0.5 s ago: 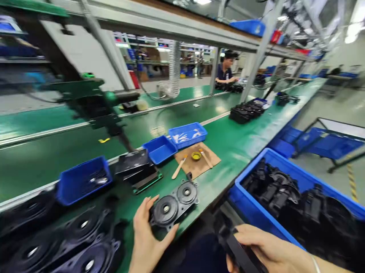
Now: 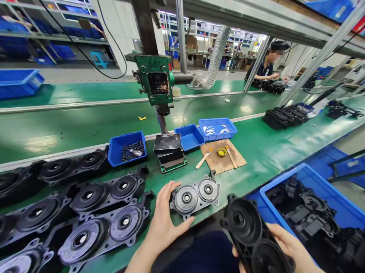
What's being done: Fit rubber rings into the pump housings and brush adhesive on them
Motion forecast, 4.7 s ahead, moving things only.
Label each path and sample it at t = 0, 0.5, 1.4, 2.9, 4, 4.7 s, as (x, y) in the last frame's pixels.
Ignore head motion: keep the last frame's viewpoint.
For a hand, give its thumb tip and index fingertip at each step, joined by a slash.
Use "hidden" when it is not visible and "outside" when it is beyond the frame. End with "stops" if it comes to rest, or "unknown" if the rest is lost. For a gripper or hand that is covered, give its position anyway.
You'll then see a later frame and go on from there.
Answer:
black pump housing with two discs: (196, 196) (195, 195) (202, 202) (199, 210) (184, 207) (182, 203)
black pump cover with spout: (255, 241) (233, 195) (195, 194) (188, 202) (181, 200) (188, 197)
left hand: (187, 211)/(172, 182) (192, 211)/(175, 182) (195, 221)/(178, 185) (193, 231)/(179, 192) (180, 204)/(162, 185) (187, 206)/(168, 185)
right hand: (257, 222)/(240, 243) (243, 182)/(219, 185) (211, 197)/(192, 201) (194, 216)/(185, 187) (187, 216)/(178, 185) (187, 213)/(180, 183)

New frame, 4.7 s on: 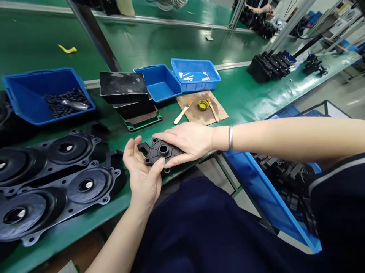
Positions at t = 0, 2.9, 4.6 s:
black pump housing with two discs: (52, 201) hidden (148, 164)

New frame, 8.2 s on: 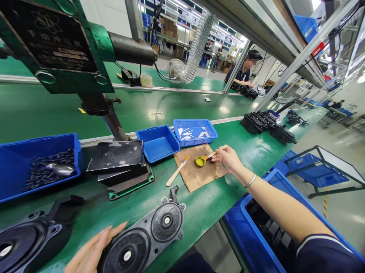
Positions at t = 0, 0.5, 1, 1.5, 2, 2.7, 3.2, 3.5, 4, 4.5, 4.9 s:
black pump housing with two discs: hidden hidden (147, 237) (146, 242) (145, 242) (144, 243) (145, 243) (145, 242) (145, 243) (143, 246) (143, 247)
wooden-handled brush with metal ferrule: (214, 154) (215, 155) (220, 159) (175, 200) (174, 202) (200, 223) outside outside (198, 247) (154, 229) (153, 222)
right hand: (213, 148)/(219, 150) (218, 149)/(222, 152) (223, 154)/(226, 155) (175, 205)/(172, 211) (173, 208)/(170, 213) (198, 228)/(191, 236) outside outside (194, 254)/(181, 266) (148, 239)/(144, 236) (144, 235)/(145, 229)

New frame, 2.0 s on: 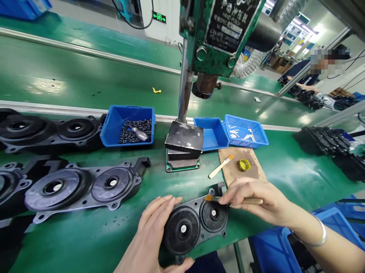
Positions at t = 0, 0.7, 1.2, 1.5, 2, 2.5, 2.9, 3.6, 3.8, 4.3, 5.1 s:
wooden-handled brush with metal ferrule: (235, 200) (259, 235) outside outside (264, 266) (223, 220) (221, 212) (227, 193) (229, 193) (229, 201) (209, 260)
right hand: (236, 207)/(236, 210) (259, 240)/(255, 245) outside outside (259, 266)/outside (217, 227)/(217, 223) (215, 221)/(217, 216) (222, 199)/(227, 197) (222, 196)/(231, 196) (224, 208)/(227, 210) outside

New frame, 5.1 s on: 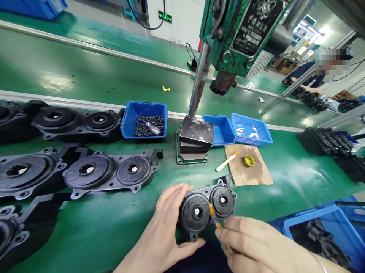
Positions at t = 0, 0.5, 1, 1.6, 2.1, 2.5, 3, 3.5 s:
black pump housing with two discs: (208, 207) (209, 209) (207, 209) (204, 211) (198, 212) (198, 212) (200, 210) (202, 211)
wooden-handled brush with metal ferrule: (222, 234) (206, 269) (217, 264) (194, 246) (203, 215) (210, 190) (211, 185) (210, 195)
left hand: (195, 230)/(186, 187) (200, 236)/(187, 187) (201, 237)/(185, 187) (193, 234)/(171, 190) (198, 239)/(171, 190) (199, 238)/(170, 191) (197, 233)/(171, 190) (194, 229)/(173, 188)
right hand: (231, 255)/(224, 255) outside outside outside (196, 226)/(190, 220) (202, 191)/(204, 186) (204, 184)/(207, 182) (204, 198)/(210, 196)

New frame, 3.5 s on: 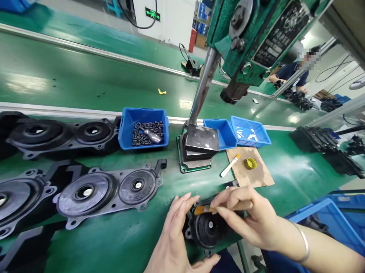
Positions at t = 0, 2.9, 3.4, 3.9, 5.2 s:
black pump housing with two discs: (216, 223) (219, 216) (214, 216) (210, 215) (209, 244)
wooden-handled brush with metal ferrule: (224, 207) (263, 173) stops
black pump cover with spout: hidden hidden outside (298, 227) (223, 229)
left hand: (207, 241)/(185, 203) (205, 236)/(199, 202) unknown

